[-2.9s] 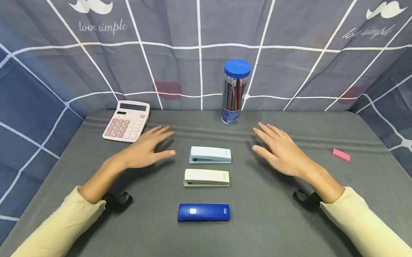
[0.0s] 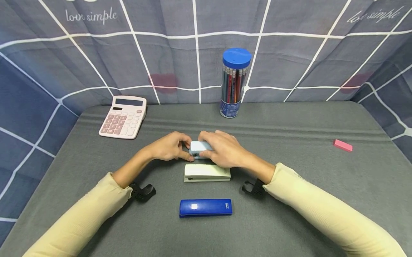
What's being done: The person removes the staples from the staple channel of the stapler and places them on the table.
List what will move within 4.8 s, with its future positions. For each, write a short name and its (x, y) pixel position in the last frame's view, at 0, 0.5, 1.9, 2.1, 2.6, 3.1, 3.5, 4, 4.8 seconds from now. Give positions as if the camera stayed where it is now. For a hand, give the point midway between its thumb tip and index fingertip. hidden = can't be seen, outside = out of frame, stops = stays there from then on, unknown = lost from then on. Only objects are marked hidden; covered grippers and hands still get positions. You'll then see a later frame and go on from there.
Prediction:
light blue stapler: (201, 148) (201, 148) (213, 148) (213, 148) (216, 151) (219, 151) (228, 150) stops
right hand: (198, 151) (198, 151) (213, 142) (215, 141) (221, 139) (232, 139) (251, 142) (254, 147) (236, 139)

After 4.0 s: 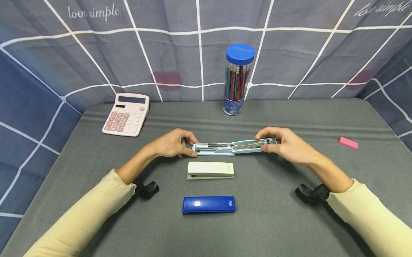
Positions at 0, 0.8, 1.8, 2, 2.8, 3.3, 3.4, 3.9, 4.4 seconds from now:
light blue stapler: (234, 148) (232, 149) (250, 145) (250, 145) (247, 145) stops
right hand: (257, 145) (240, 136) (207, 153) (206, 154) (206, 153) (205, 152) (205, 152) (204, 150) (202, 147)

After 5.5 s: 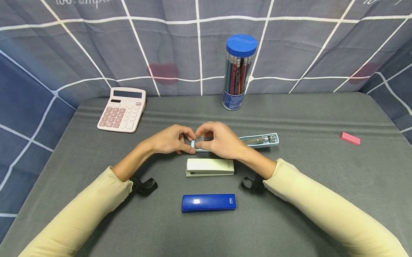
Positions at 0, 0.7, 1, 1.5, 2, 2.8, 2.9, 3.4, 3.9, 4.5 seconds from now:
light blue stapler: (245, 141) (250, 140) (251, 140) (255, 139) (216, 148) (233, 145) stops
strip of staples: (199, 141) (204, 142) (206, 141) (208, 140) (214, 136) (248, 141) (256, 140) (288, 136) (294, 143) (291, 141)
right hand: (193, 142) (199, 143) (202, 142) (204, 139) (209, 138) (245, 145) (252, 144) (285, 139) (292, 144) (290, 142)

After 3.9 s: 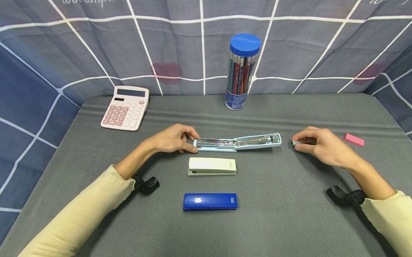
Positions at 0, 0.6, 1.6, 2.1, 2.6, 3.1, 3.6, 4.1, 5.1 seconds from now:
left hand: (197, 146) (196, 146) (196, 146) (196, 145) (196, 146) (196, 145) (190, 149) (193, 172) (193, 173)
right hand: (295, 144) (293, 142) (296, 137) (266, 139) (228, 173) (225, 171) (225, 167) (224, 168) (205, 169)

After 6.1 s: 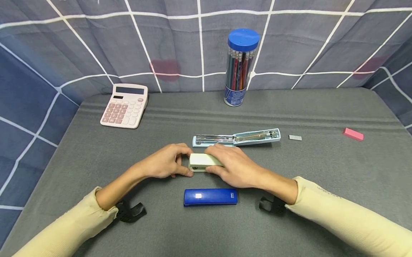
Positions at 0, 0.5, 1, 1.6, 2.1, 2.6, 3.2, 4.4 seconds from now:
pale green stapler: (207, 162) (209, 160) (212, 161) (215, 162) (222, 165) (233, 164) (234, 165) (258, 162)
right hand: (202, 164) (206, 163) (214, 161) (219, 162) (233, 160) (249, 163) (255, 164) (208, 172)

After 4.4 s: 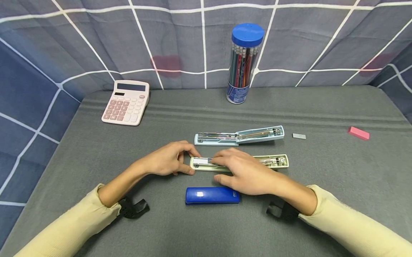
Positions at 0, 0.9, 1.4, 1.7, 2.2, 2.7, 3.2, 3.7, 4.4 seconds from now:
pale green stapler: (261, 161) (257, 161) (256, 161) (256, 161) (254, 161) (253, 161) (252, 162) (249, 162) (254, 161)
right hand: (210, 171) (206, 170) (205, 169) (203, 168) (198, 166) (197, 163) (195, 163) (192, 162) (202, 161)

